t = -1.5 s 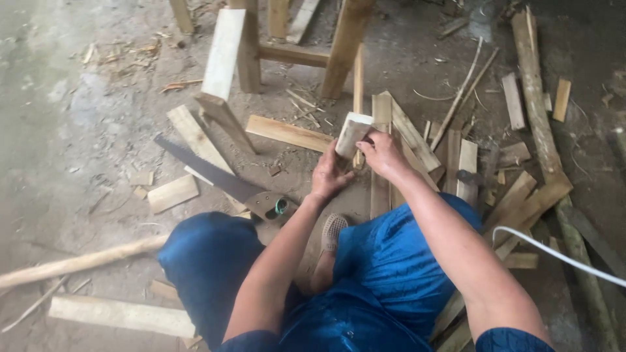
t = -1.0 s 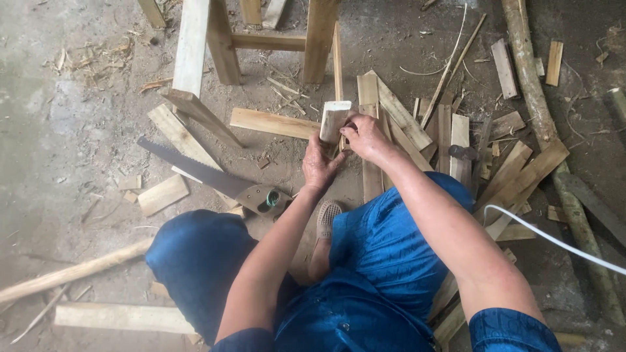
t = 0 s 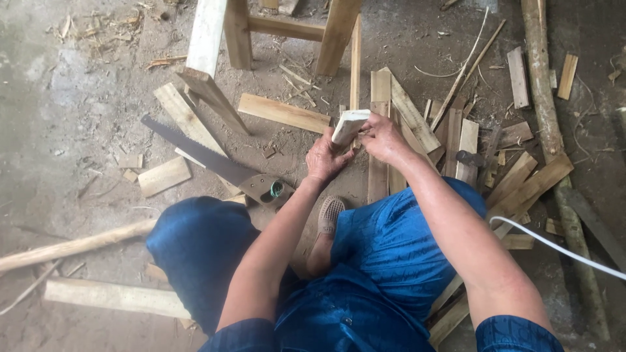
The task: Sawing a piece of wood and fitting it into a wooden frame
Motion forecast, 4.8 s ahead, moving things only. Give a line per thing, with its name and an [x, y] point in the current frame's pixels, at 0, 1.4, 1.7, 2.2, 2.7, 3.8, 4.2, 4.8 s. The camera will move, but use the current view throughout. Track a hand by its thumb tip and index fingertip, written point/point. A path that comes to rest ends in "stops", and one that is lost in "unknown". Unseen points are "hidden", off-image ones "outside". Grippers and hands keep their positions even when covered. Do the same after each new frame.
pale short wooden plank: [348, 128] [354, 131] [354, 130] [350, 128] [352, 137] [355, 127] [359, 128] [363, 129]
left hand: [356, 151]/[338, 137] [340, 149]/[339, 136] [347, 148]/[344, 136] [331, 131]/[342, 143] [337, 139]/[347, 140] [346, 155]/[344, 148] stops
right hand: [363, 138]/[363, 128] [359, 138]/[357, 133] [360, 141]/[358, 135] [361, 147]/[361, 126] [361, 146]/[359, 117] [368, 136]/[374, 118] [366, 145]/[372, 133] [367, 137]/[372, 136]

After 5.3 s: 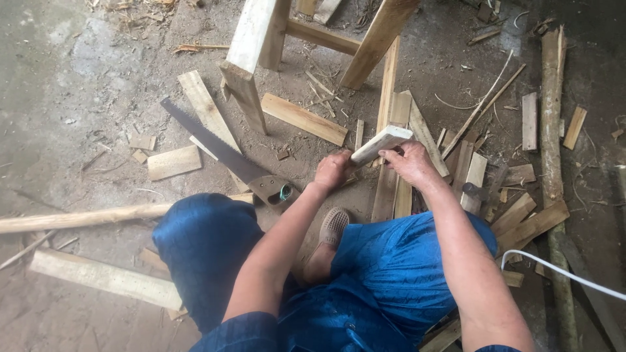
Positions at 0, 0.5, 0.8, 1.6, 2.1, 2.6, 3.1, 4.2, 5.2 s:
pale short wooden plank: [379, 145] [380, 144] [380, 143] [382, 144] [384, 137] [383, 137] [382, 137] [378, 132] [283, 173]
left hand: [353, 169]/[352, 161] [353, 167]/[351, 160] [354, 169]/[352, 157] [354, 166]/[354, 155] [361, 167]/[364, 145] [369, 158]/[370, 138] [369, 154]/[370, 145] [367, 153]/[366, 146] [295, 166]/[295, 165]
right hand: [385, 153]/[386, 150] [386, 151]/[389, 151] [386, 152]/[388, 155] [387, 154]/[388, 146] [385, 148]/[389, 150] [388, 149]/[388, 142] [388, 150]/[391, 141] [383, 151]/[392, 134] [385, 144]/[387, 143]

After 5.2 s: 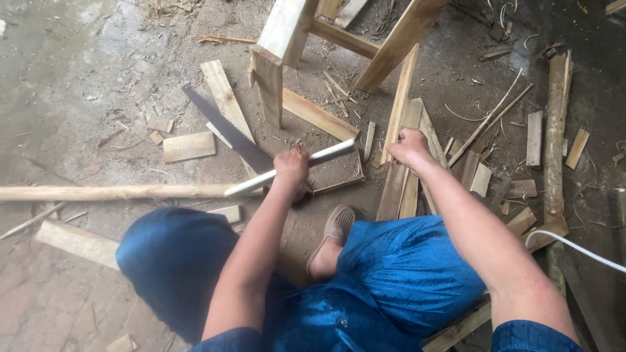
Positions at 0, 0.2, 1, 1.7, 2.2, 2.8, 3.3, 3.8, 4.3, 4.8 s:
pale short wooden plank: [291, 168] [279, 181] [268, 182] [264, 181] [272, 175] [343, 113] [374, 130] [378, 137] [382, 139] [382, 140]
left hand: [302, 162]/[302, 162] [296, 179]/[293, 177] [286, 138]/[260, 123] [279, 183]/[277, 164] [288, 175]/[280, 160] [351, 131]/[347, 113] [370, 147]/[377, 132] [368, 153]/[374, 142] stops
right hand: [392, 147]/[395, 147] [389, 145]/[391, 144] [380, 151]/[390, 145] [385, 144]/[386, 141] [383, 148]/[380, 145] [382, 147]/[380, 143] [381, 145]/[378, 139] [383, 143]/[380, 143] [383, 145]/[382, 147] [381, 148]/[380, 141]

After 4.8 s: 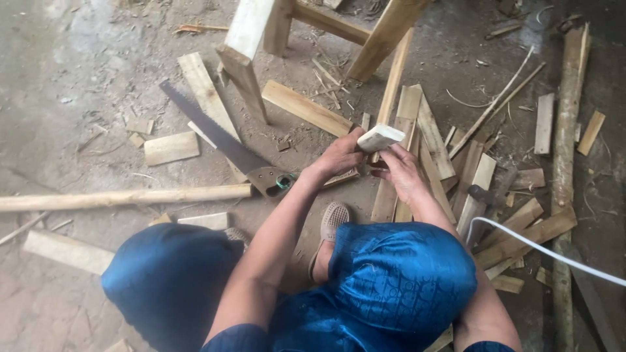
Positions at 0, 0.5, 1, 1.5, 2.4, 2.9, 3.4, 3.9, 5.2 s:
pale short wooden plank: [379, 139] [376, 137] [373, 138] [370, 138] [355, 136] [344, 133] stops
left hand: [362, 156]/[369, 142] [355, 156]/[366, 141] [355, 157]/[364, 138] [355, 156]/[363, 139] [378, 161]/[356, 133] [371, 156]/[350, 139] stops
right hand: [377, 147]/[377, 138] [385, 148]/[380, 145] [384, 150]/[379, 148] [381, 152]/[377, 146] [373, 164]/[369, 149] [375, 165]/[375, 142] [371, 170]/[367, 149] [384, 194]/[382, 180] [368, 192]/[373, 186]

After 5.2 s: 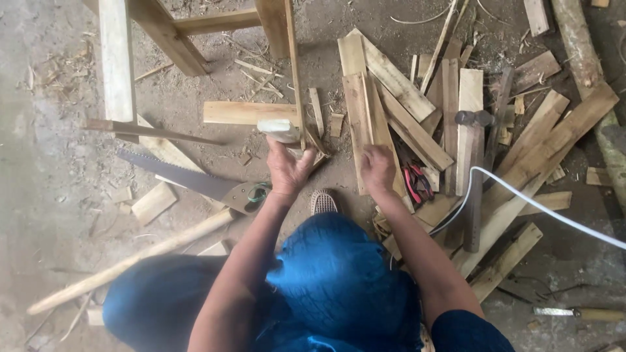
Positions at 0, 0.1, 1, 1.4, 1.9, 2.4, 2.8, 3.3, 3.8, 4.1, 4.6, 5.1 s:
pale short wooden plank: [279, 131] [280, 134] [278, 156] [280, 159] [280, 160] [282, 163] [282, 162] [283, 162] [283, 164] [283, 162] [284, 161] [278, 161]
brown wooden slat: [359, 129] [360, 129] [382, 110] [380, 98] stops
yellowish wooden slat: [383, 132] [382, 129] [371, 115] stops
left hand: [319, 139]/[289, 131] [317, 145]/[289, 134] [308, 159]/[287, 141] stops
right hand: [363, 156]/[365, 148] [353, 153]/[364, 141] [348, 146]/[353, 128] [345, 141]/[345, 139] [339, 144]/[335, 145] [347, 139]/[340, 140] [343, 141]/[341, 146] [350, 140]/[348, 148] [342, 156]/[331, 158] [346, 151]/[341, 152] [340, 153]/[343, 154] [358, 162]/[352, 154]

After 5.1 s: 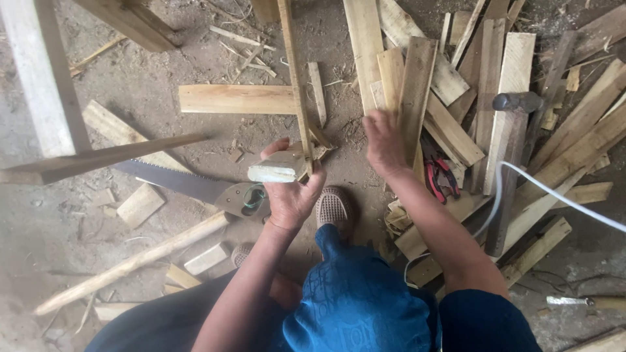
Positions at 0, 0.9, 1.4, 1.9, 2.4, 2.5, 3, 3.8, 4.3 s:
wide pale wooden board: [365, 47] [365, 47] [365, 47] [365, 47] [359, 51] [344, 58] stops
right hand: [371, 129]/[363, 122] [349, 120]/[351, 119] [360, 113]/[364, 116] [367, 120]/[369, 122] [379, 130]/[372, 130] [384, 128]/[378, 129] [359, 129]/[360, 127] [363, 116]/[369, 121] [360, 124]/[363, 125]

